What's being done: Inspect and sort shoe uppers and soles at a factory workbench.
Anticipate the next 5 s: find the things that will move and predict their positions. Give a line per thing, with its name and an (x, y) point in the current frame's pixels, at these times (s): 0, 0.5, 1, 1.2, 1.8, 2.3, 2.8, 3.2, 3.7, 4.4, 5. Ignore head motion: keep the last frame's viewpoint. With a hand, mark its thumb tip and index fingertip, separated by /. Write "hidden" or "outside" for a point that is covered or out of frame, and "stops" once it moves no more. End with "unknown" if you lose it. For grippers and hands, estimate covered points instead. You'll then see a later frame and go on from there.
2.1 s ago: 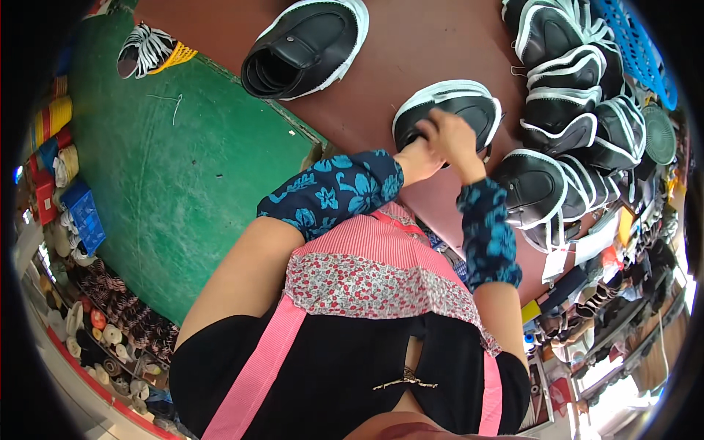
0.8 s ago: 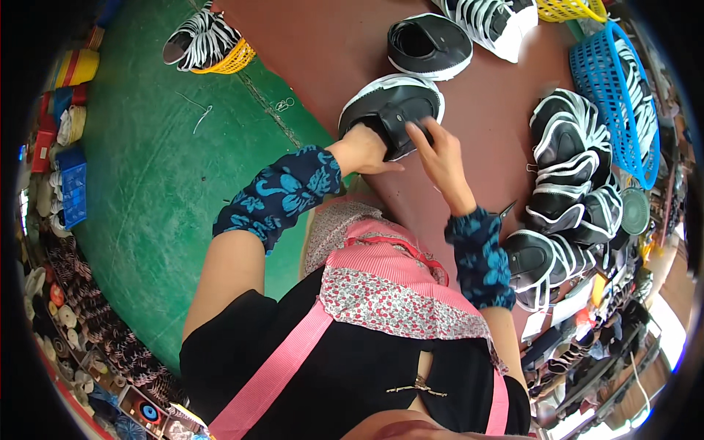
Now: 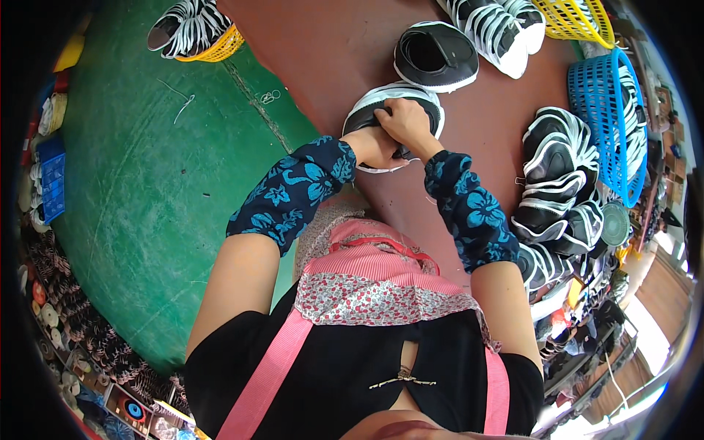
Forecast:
small grey rubber block: hidden hidden (456, 221) (443, 154) hidden hidden hidden (493, 270) hidden hidden hidden
black shoe upper with white trim: (394, 123) (392, 106) (404, 112) (403, 116) (416, 127) (426, 118) (421, 109) stops
two nested black shoe uppers: (530, 267) (530, 267) (530, 267) (530, 267) (530, 267) (530, 267) (530, 267) (538, 254) (553, 265) (575, 288) (487, 212)
stack of black shoe uppers: (556, 264) (556, 264) (556, 264) (556, 264) (556, 264) (556, 264) (556, 264) (556, 264) (556, 264) (564, 252) (464, 173)
left hand: (405, 164)/(395, 148) (393, 141)/(396, 117) (397, 159)/(400, 129) (401, 163)/(401, 138) (414, 175)/(419, 162) (394, 164)/(377, 142) (467, 253)/(467, 248) (480, 243)/(485, 232) (493, 243)/(506, 238) (503, 271)/(512, 261) (421, 198)/(407, 184)
right hand: (381, 110)/(390, 113) (417, 91)/(422, 100) (452, 213)/(447, 217) (437, 158)/(443, 157) (399, 134)/(408, 140) (495, 357)/(511, 349) (507, 262)/(511, 263) (497, 268)/(493, 265) (542, 246)/(532, 243) (558, 269)/(555, 262) (462, 201)/(454, 202)

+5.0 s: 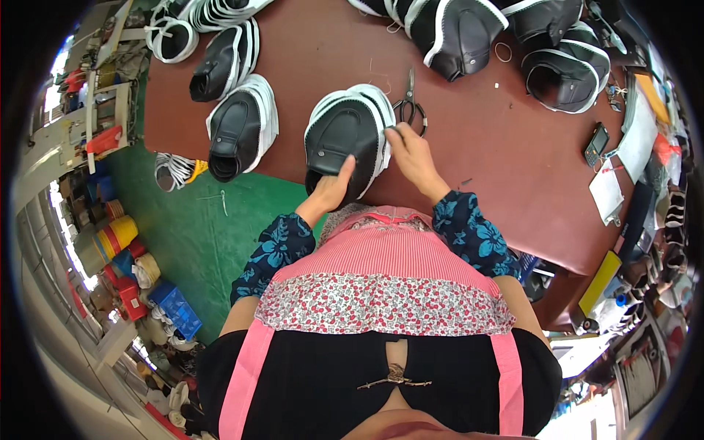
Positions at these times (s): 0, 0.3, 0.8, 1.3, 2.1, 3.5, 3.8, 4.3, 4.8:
small grey rubber block: hidden (414, 141) hidden hidden hidden (394, 168) (441, 146) (439, 160) (436, 158)
two nested black shoe uppers: (344, 143) (361, 142) (361, 144) (369, 148) (369, 144) (330, 163) (324, 171) (261, 141) (255, 124)
stack of black shoe uppers: (368, 110) (384, 110) (384, 112) (365, 110) (375, 105) (387, 133) stops
left hand: (354, 163)/(353, 157) (371, 163)/(374, 156) (377, 166)/(380, 163) (402, 179)/(403, 170) (398, 178)/(395, 164) (343, 199)/(342, 187) (331, 202)/(335, 191) (287, 193)/(276, 192) (250, 147)/(249, 157)
right hand: (390, 133)/(392, 139) (400, 140)/(409, 146) (392, 148)/(401, 156) (412, 159)/(421, 165) (442, 121)/(444, 129) (383, 170)/(384, 167) (429, 146)/(431, 145) (428, 156)/(429, 158) (425, 154)/(426, 156)

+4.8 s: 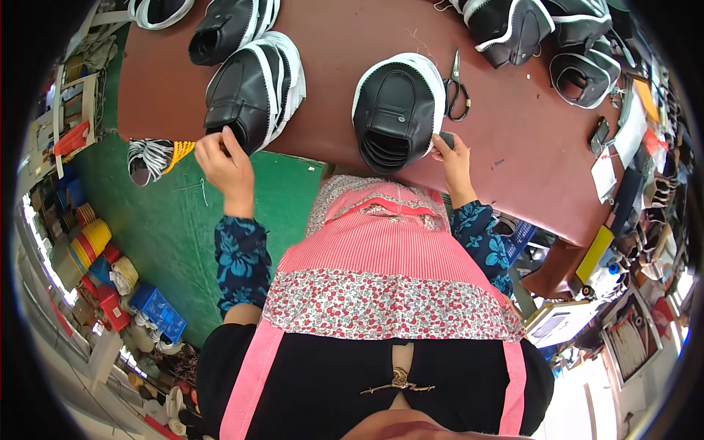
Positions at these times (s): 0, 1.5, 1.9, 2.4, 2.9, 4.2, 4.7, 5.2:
small grey rubber block: (445, 140) hidden hidden hidden hidden hidden (403, 148) (410, 143)
stack of black shoe uppers: (397, 112) (418, 134) (420, 129) (415, 129) (413, 127) (394, 110) (365, 116) (359, 117)
left hand: (241, 126)/(240, 138) (436, 177)/(422, 176) (441, 175)/(426, 175) (440, 175)/(426, 175) (438, 173)/(424, 173) (314, 183)/(319, 172) (351, 183)/(343, 166) (348, 163)/(348, 146)
right hand: (434, 135)/(434, 137) (385, 127)/(392, 120) (382, 127)/(388, 118) (373, 120)/(381, 112) (391, 115)/(399, 108) (443, 125)/(434, 129) (398, 142)/(390, 143) (397, 141)/(400, 137)

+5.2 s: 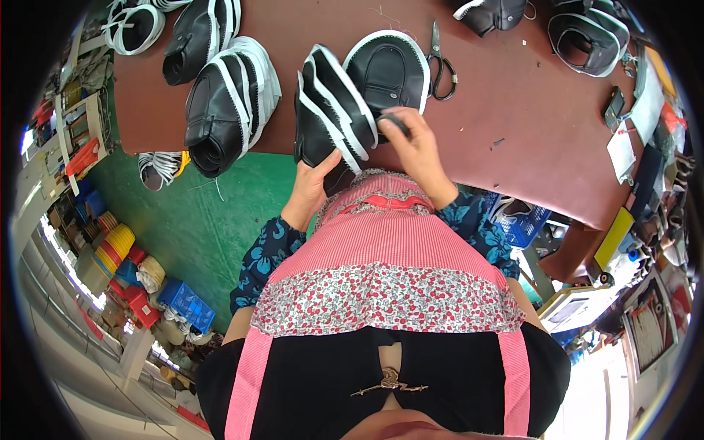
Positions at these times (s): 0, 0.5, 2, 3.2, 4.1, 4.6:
black scissors: (440, 66) (440, 66) (440, 66) (418, 106) (520, 122) (541, 145)
small grey rubber block: (394, 125) (377, 131) (385, 43) (502, 130) stops
stack of black shoe uppers: (343, 104) (352, 106) (339, 122) (338, 127) (304, 24) outside
left hand: (338, 153)/(337, 136) (351, 151)/(349, 132) (345, 184)/(333, 160) (343, 187)/(334, 169) (332, 93)/(312, 75) outside
right hand: (384, 124)/(387, 119) (364, 129)/(379, 129) (373, 47)/(373, 48) (420, 125)/(440, 103) (514, 126)/(528, 126) (531, 122)/(547, 115)

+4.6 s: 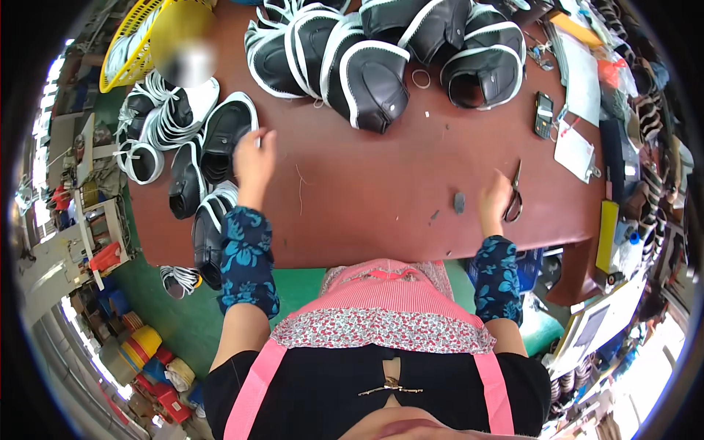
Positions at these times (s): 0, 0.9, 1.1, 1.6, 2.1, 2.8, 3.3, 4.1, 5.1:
small grey rubber block: (459, 202) (459, 202) (459, 202) (459, 202) (459, 202) (459, 202) (455, 198) hidden (384, 177)
stack of black shoe uppers: (229, 134) (226, 160) stops
stack of black shoe uppers: (336, 64) (362, 160) (348, 172) (330, 173) stops
two nested black shoe uppers: (372, 86) (352, 202) (337, 219) (347, 213) (341, 220) (301, 241) (275, 219) (277, 227) (277, 227)
left hand: (272, 137)/(256, 138) (313, 201)/(339, 186) (295, 218)/(320, 202) (318, 180)/(315, 182) (351, 253)/(350, 255) (324, 263)/(322, 253) (310, 250)/(304, 244) (363, 211)/(377, 216) (363, 209)/(375, 221)
right hand: (483, 182)/(494, 169) (388, 219)/(366, 185) (366, 242)/(353, 202) (388, 206)/(390, 204) (385, 205)/(387, 206) (400, 202)/(399, 204) (451, 200)/(466, 193) (363, 197)/(376, 193) (382, 176)/(393, 175)

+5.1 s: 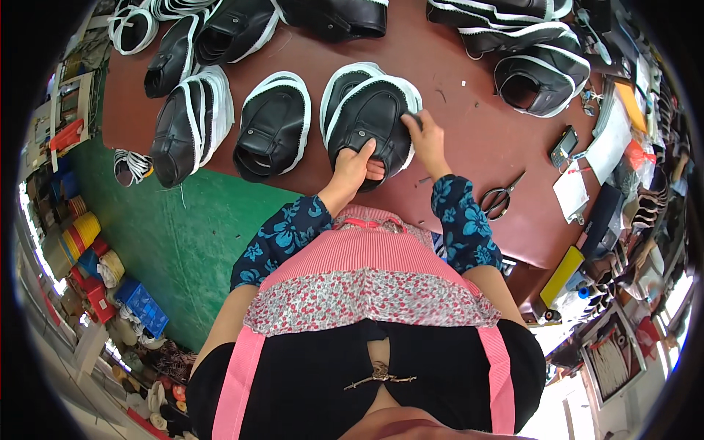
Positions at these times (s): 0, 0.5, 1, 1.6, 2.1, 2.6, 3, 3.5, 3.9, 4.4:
small grey rubber block: (414, 121) (419, 134) (449, 87) (432, 147) (418, 144) (422, 140) (352, 128) (383, 161) (412, 145) (424, 140)
two nested black shoe uppers: (374, 124) (376, 135) (386, 141) (304, 146) (347, 131) (269, 119) (262, 121) stops
black shoe upper with white trim: hidden hidden hidden hidden (401, 110) (401, 110) (375, 117) (380, 127) (380, 127) (319, 135)
left hand: (372, 143)/(378, 160) (386, 151)/(388, 173) (379, 146)/(384, 172) (314, 189)/(319, 170) (341, 180)/(342, 165) (269, 164)/(260, 156) (338, 134)/(352, 143) (343, 121)/(358, 134) (370, 168)/(372, 168) (325, 170)/(332, 161)
right hand: (406, 118)/(416, 122) (416, 123)/(424, 127) (429, 85)/(434, 85) (428, 143)/(423, 144) (416, 142)/(406, 142) (416, 137)/(413, 139) (352, 125)/(365, 127) (381, 155)/(389, 159) (411, 141)/(404, 146) (424, 134)/(411, 133)

